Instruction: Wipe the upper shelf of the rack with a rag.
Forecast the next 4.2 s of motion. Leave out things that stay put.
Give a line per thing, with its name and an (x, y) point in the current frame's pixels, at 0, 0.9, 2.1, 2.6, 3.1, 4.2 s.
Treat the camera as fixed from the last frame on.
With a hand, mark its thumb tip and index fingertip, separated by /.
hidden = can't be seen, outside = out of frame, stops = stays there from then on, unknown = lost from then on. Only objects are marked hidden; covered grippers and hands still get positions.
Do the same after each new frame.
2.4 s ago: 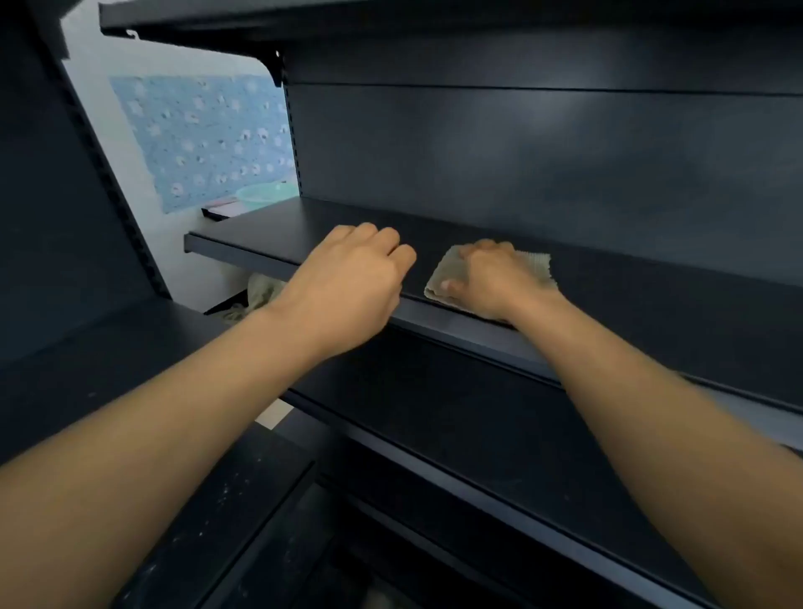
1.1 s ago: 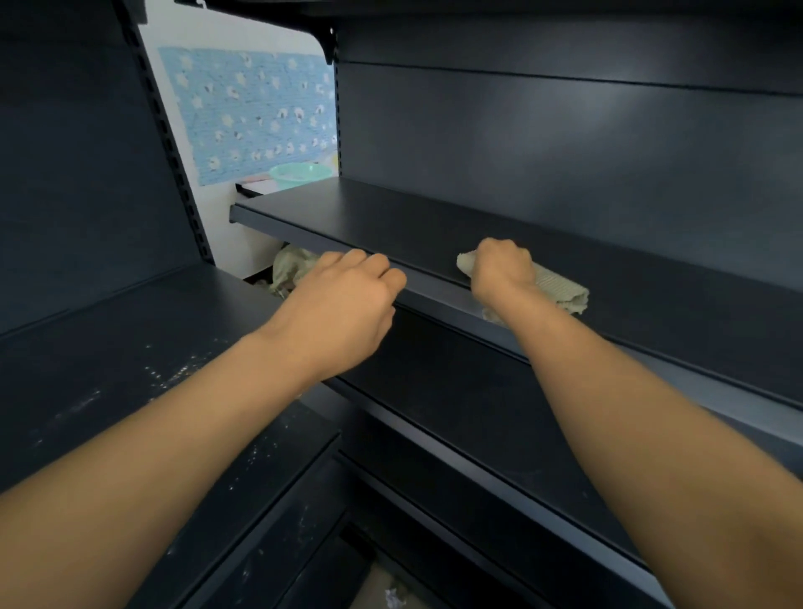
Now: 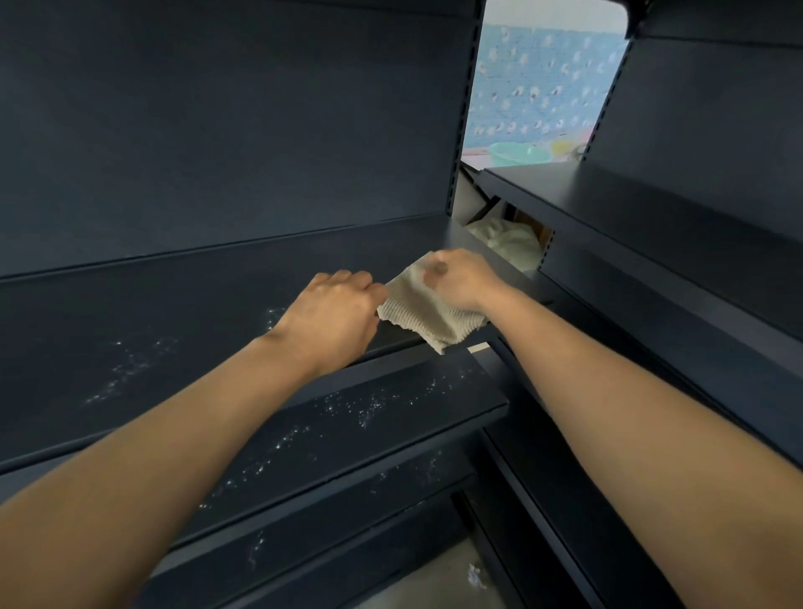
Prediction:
beige ribbed rag: (430, 303) (452, 289) (475, 292) (386, 312) (439, 294) (379, 276)
left hand: (377, 309)/(380, 295) (410, 308)/(388, 282) (402, 319)/(389, 291) (330, 332)/(323, 304) (359, 326)/(354, 301) (310, 317)/(300, 287)
right hand: (424, 269)/(431, 268) (420, 265)/(434, 252) (431, 271)/(430, 257) (345, 293)/(340, 275) (400, 275)/(401, 256) (341, 267)/(336, 249)

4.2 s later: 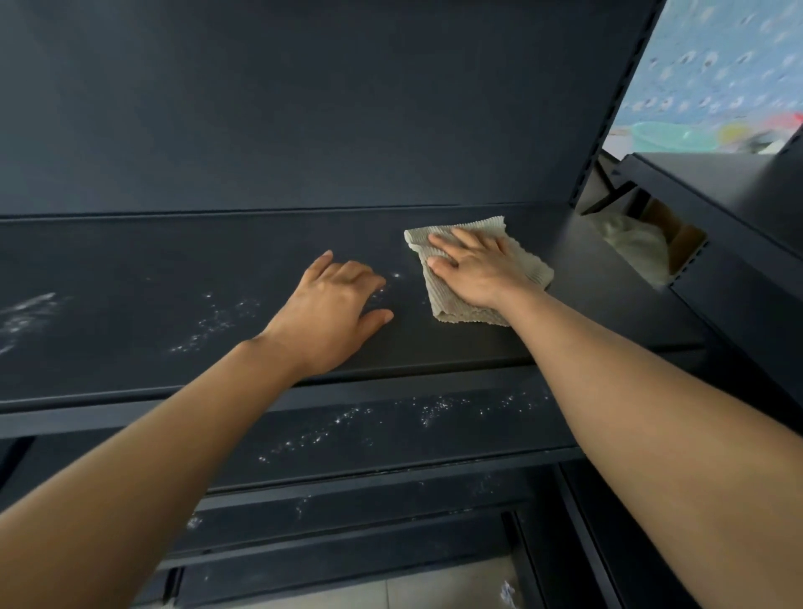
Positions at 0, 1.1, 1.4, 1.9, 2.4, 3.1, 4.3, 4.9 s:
beige ribbed rag: (474, 270) (373, 315) (458, 319) (329, 312) (272, 303) (264, 304) (252, 302) (248, 301)
left hand: (390, 309)/(386, 272) (274, 317)/(288, 301) (276, 317)/(291, 303) (144, 328)/(160, 313) (131, 311)/(147, 299) (129, 311)/(148, 303) (115, 324)/(139, 300) (111, 324)/(138, 304)
right hand: (434, 254)/(431, 231) (321, 298)/(329, 265) (408, 293)/(416, 263) (270, 298)/(289, 261) (211, 292)/(229, 256) (204, 293)/(222, 258) (184, 290)/(212, 252) (186, 288)/(211, 254)

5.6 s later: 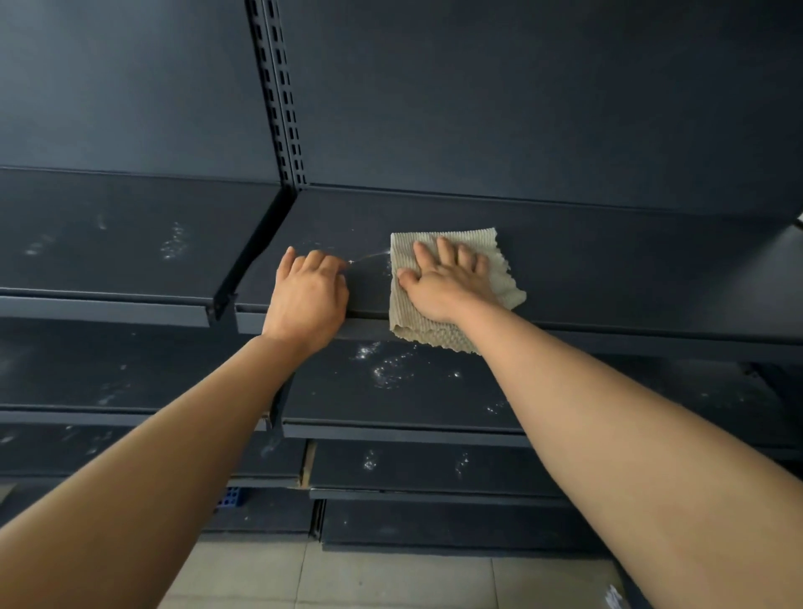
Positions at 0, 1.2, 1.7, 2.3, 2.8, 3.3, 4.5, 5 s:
beige ribbed rag: (449, 285) (453, 245) (467, 291) (458, 291) (421, 242) (411, 243) (371, 246) (358, 225)
left hand: (335, 273)/(337, 263) (378, 260)/(380, 258) (367, 264)/(373, 261) (322, 258)/(328, 248) (328, 251)/(335, 241) (324, 249)/(334, 242) (289, 250)/(304, 236) (281, 243)/(294, 232)
right hand: (406, 266)/(420, 237) (416, 230)/(424, 209) (428, 267)/(438, 241) (408, 268)/(426, 242) (378, 226)/(385, 205) (370, 228)/(379, 208) (326, 229)/(342, 207) (317, 212)/(326, 191)

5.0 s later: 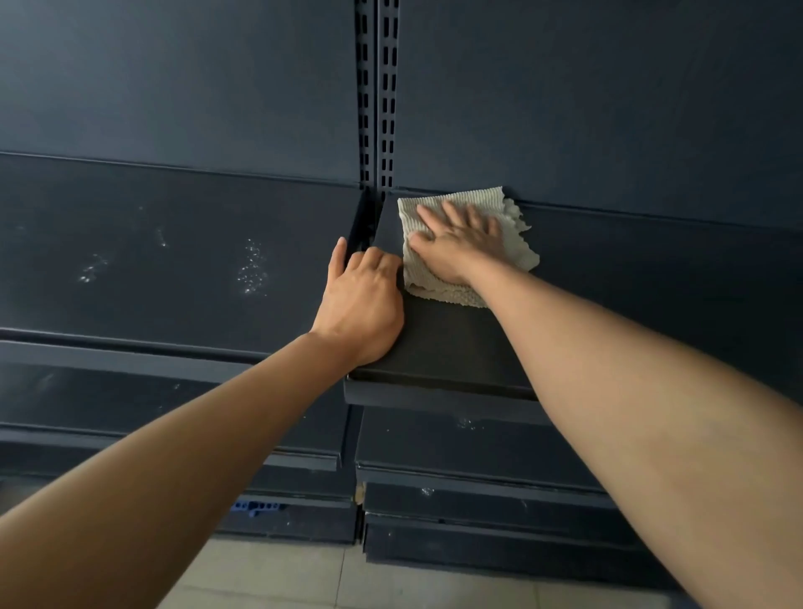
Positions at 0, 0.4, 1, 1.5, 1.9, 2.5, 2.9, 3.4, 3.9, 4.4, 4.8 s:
beige ribbed rag: (462, 245) (453, 270) (426, 340) (431, 292) (427, 258) (426, 286) (328, 267) (312, 319) (309, 282) (310, 230) (289, 251)
left hand: (387, 278)/(396, 259) (348, 281)/(357, 261) (313, 310)/(325, 276) (325, 294)/(339, 279) (327, 292)/(340, 279) (239, 281)/(253, 269) (172, 275)/(202, 260) (161, 283)/(203, 266) (149, 276)/(188, 265) (153, 274)/(189, 267) (118, 275)/(164, 263)
right hand: (417, 229)/(421, 200) (404, 249)/(415, 220) (372, 308)/(394, 269) (376, 266)/(396, 234) (378, 235)/(392, 207) (416, 258)/(397, 237) (273, 240)/(290, 234) (253, 291)/(282, 261) (249, 259)/(277, 233) (258, 215)/(277, 194) (236, 236)/(258, 212)

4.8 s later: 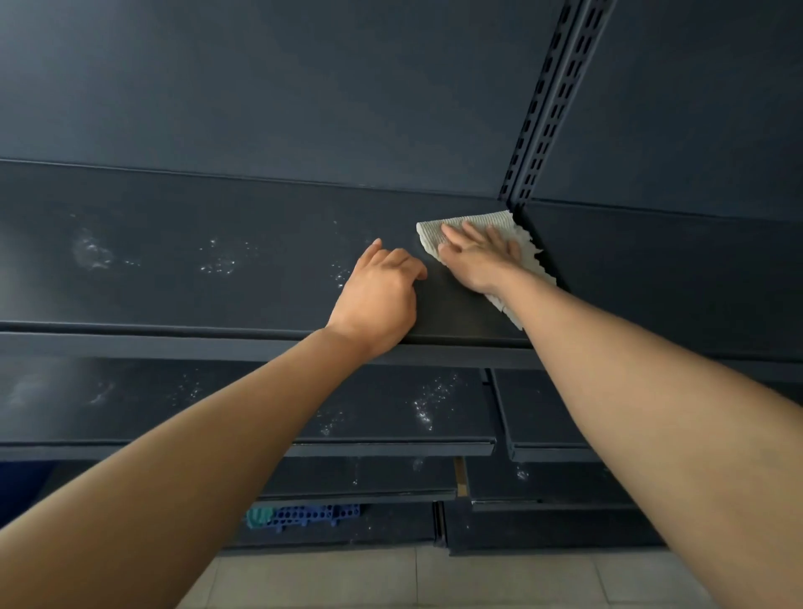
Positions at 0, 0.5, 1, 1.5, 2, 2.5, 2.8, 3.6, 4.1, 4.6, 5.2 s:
beige ribbed rag: (488, 256) (407, 284) (457, 289) (440, 237) (358, 225) (456, 268) (336, 269) (321, 226) (306, 222) (260, 257) (344, 276)
left hand: (394, 281)/(415, 269) (284, 274)/(299, 268) (310, 264)/(323, 258) (319, 261)/(327, 258) (304, 259)/(316, 254) (296, 273)/(310, 265) (186, 269)/(204, 262) (197, 253)/(210, 245) (195, 254)/(212, 247) (107, 266)/(138, 257) (139, 262)/(168, 257)
right hand: (446, 244)/(445, 224) (357, 265)/(369, 239) (414, 263)/(432, 240) (403, 218)/(413, 199) (317, 221)/(312, 203) (416, 249)/(426, 229) (285, 250)/(304, 226) (273, 210)/(290, 193) (261, 207)/(274, 190) (207, 236)/(234, 215) (300, 246)/(327, 230)

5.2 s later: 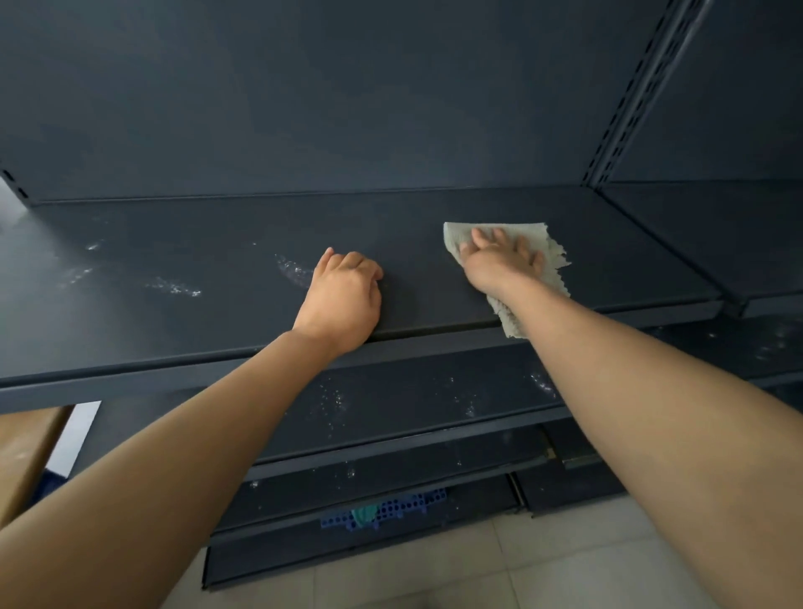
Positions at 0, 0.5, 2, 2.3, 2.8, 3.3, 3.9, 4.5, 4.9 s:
beige ribbed rag: (508, 267) (445, 238) (377, 254) (368, 236) (361, 237) (351, 291) (323, 250) (302, 239) (301, 278)
left hand: (366, 277)/(374, 270) (358, 271)/(364, 263) (259, 276)/(270, 270) (256, 274)/(269, 267) (254, 274)/(269, 268) (229, 281)/(251, 271) (217, 271)/(235, 265) (212, 273)/(233, 267) (163, 290)/(187, 281)
right hand: (470, 246)/(477, 229) (403, 224)/(410, 206) (338, 244)/(353, 215) (332, 231)/(343, 204) (322, 229)/(330, 207) (309, 255)/(325, 245) (282, 237)/(281, 214) (263, 229)/(254, 212) (256, 269)/(254, 240)

